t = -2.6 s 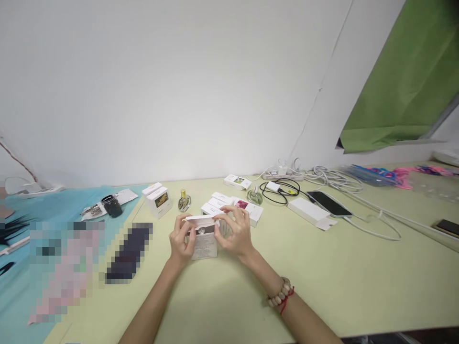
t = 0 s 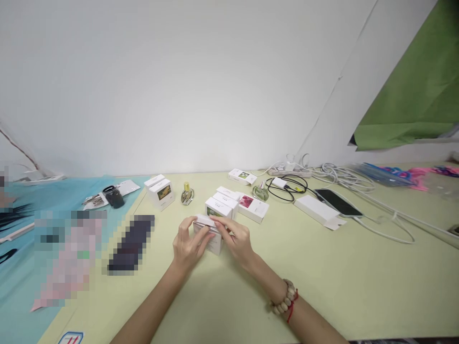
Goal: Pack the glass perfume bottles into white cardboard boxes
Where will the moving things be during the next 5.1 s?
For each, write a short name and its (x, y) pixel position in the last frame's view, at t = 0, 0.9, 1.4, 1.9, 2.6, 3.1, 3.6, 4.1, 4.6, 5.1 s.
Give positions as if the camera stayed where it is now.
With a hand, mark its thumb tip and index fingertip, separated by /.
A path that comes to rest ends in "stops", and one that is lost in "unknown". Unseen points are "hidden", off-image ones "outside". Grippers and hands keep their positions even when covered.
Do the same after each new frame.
white perfume box with green picture: (209, 234) (208, 236) (206, 235) (201, 232) (213, 224) (211, 215) stops
white perfume box with yellow picture: (162, 194) (162, 194) (162, 194) (162, 194) (161, 193) (192, 243) (202, 244) (199, 238) (197, 241) (195, 243)
left hand: (207, 233)/(207, 229) (206, 234)/(205, 231) (218, 243)/(195, 211) (206, 234)/(207, 221) (164, 196)/(158, 190) (195, 246)/(185, 231) (211, 259)/(205, 224) (203, 247)/(191, 222) (202, 253)/(191, 223) (202, 260)/(187, 225)
right hand: (218, 226)/(211, 219) (215, 234)/(207, 230) (219, 235)/(209, 224) (214, 231)/(206, 214) (218, 225)/(214, 218) (200, 244)/(197, 222) (199, 253)/(198, 224) (207, 243)/(206, 217) (200, 251)/(195, 246) (203, 248)/(199, 241)

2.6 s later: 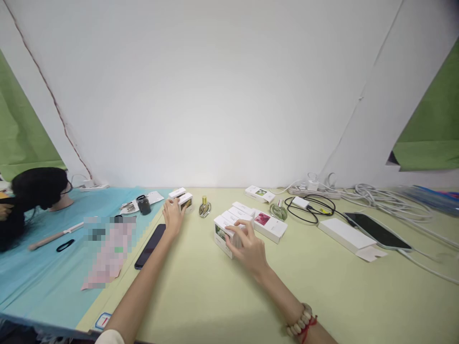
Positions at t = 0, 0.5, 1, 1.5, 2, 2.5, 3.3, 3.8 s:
white perfume box with yellow picture: (182, 204) (207, 249) (215, 251) (212, 245) (211, 247) stops
left hand: (184, 206)/(179, 200) (210, 253)/(201, 237) (224, 268)/(219, 235) (217, 257)/(207, 231) (215, 262)/(207, 232) (216, 269)/(203, 233) (213, 259)/(202, 242) (212, 252)/(197, 242)
right hand: (231, 236)/(228, 230) (214, 252)/(213, 232) (213, 260)/(213, 234) (221, 253)/(220, 228) (214, 258)/(210, 253) (217, 255)/(213, 248) (218, 249)/(214, 233) (224, 240)/(222, 235)

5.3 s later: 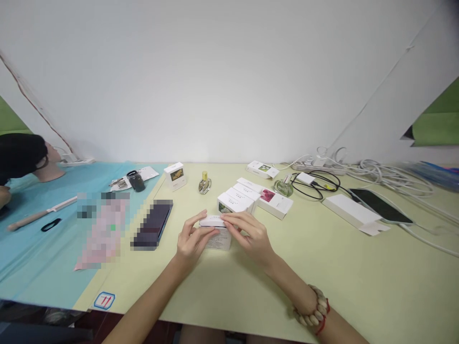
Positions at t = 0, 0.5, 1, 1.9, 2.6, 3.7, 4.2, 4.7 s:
white perfume box with green picture: (232, 204) (232, 204) (232, 204) (232, 204) (233, 205) (232, 195) stops
white perfume box with yellow picture: (216, 233) (215, 232) (214, 230) (221, 228) hidden (222, 196) stops
white perfume box with yellow picture: (176, 176) (176, 176) (176, 176) (176, 176) (176, 176) (181, 195) (202, 213) (219, 233)
white perfume box: (249, 185) (249, 185) (249, 185) (249, 185) (257, 187) stops
left hand: (212, 233)/(214, 229) (212, 232)/(213, 229) (217, 231)/(215, 228) (219, 237)/(218, 218) unknown
right hand: (230, 226)/(220, 219) (229, 227)/(220, 220) (228, 228)/(219, 221) (243, 215)/(246, 197) (244, 215)/(252, 187) (238, 225)/(230, 220) (223, 225)/(220, 210) (218, 235)/(221, 238)

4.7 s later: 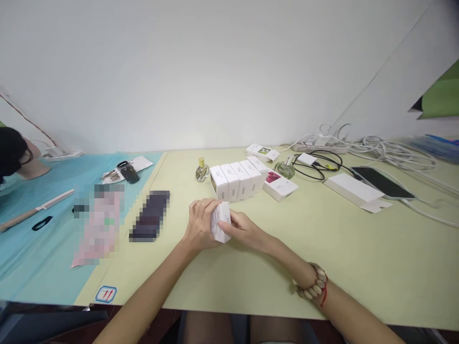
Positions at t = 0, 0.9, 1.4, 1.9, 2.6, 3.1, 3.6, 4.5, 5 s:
white perfume box with yellow picture: (219, 222) (215, 216) (214, 217) (219, 219) (216, 218) (218, 219) (213, 223) (209, 215) (222, 226)
white cardboard insert: hidden hidden hidden hidden (221, 215) (224, 220) (229, 231) (242, 218) (249, 208)
pink glass perfume bottle with gold cap: hidden hidden hidden hidden (210, 217) (212, 219) hidden hidden (269, 196)
left hand: (225, 227)/(222, 204) (226, 221)/(221, 200) (226, 227)/(212, 199) (225, 232)/(214, 201) (221, 238)/(204, 199) (221, 237)/(211, 200) (220, 236)/(227, 208) (225, 236)/(237, 199) (217, 234)/(227, 199)
right hand: (218, 224)/(221, 226) (228, 222)/(221, 212) (224, 226)/(217, 219) (224, 228)/(220, 221) (225, 228)/(219, 227) (224, 228)/(219, 212) (222, 234)/(216, 219) (255, 208)/(242, 206) (273, 186)/(257, 189)

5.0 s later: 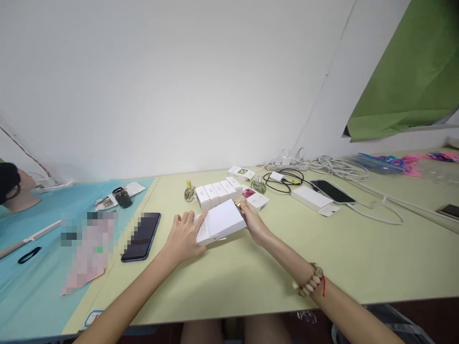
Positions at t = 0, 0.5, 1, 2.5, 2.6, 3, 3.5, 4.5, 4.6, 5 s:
white perfume box with yellow picture: (202, 232) (170, 251) (170, 251) (170, 251) (170, 251) (178, 230) (198, 232) (202, 236) (202, 238) (203, 220)
white cardboard insert: (226, 219) (219, 223) (202, 220) (214, 204) (213, 207) (219, 210) (231, 193) (220, 206) (220, 207) (216, 207)
pink glass perfume bottle with gold cap: (240, 207) (228, 214) (247, 216) hidden (235, 203) stops
left hand: (202, 244)/(208, 212) (221, 240)/(216, 205) (206, 237)/(196, 209) unknown
right hand: (241, 198)/(233, 203) (232, 201)/(221, 202) (250, 202)/(245, 204) (216, 200)/(223, 179) (214, 203)/(220, 182) (223, 202)/(225, 188) (237, 194)/(250, 178) (223, 207)/(223, 191) (224, 207)/(223, 190) (218, 217)/(212, 199)

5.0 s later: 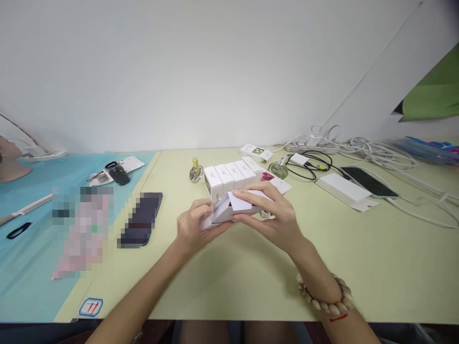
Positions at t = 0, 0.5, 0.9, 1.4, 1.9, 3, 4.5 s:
white perfume box with yellow picture: (219, 216) (223, 223) (225, 220) (221, 217) (223, 218) (173, 210) (161, 197)
white cardboard insert: (240, 202) (223, 211) (224, 211) (220, 199) (220, 200) hidden hidden
pink glass perfume bottle with gold cap: (265, 214) (265, 214) (265, 214) (265, 214) (273, 201) (267, 202) (273, 189)
left hand: (228, 224)/(212, 212) (218, 218)/(208, 215) (219, 221)/(217, 221) (214, 211)/(213, 214) (213, 211)/(213, 216) (179, 191)/(189, 190) (151, 180)/(165, 184)
right hand: (241, 214)/(237, 191) (233, 209)/(225, 206) (229, 214)/(226, 199) (277, 177)/(273, 173) (266, 199)/(264, 183) (266, 209)/(267, 191) (272, 199)/(265, 183)

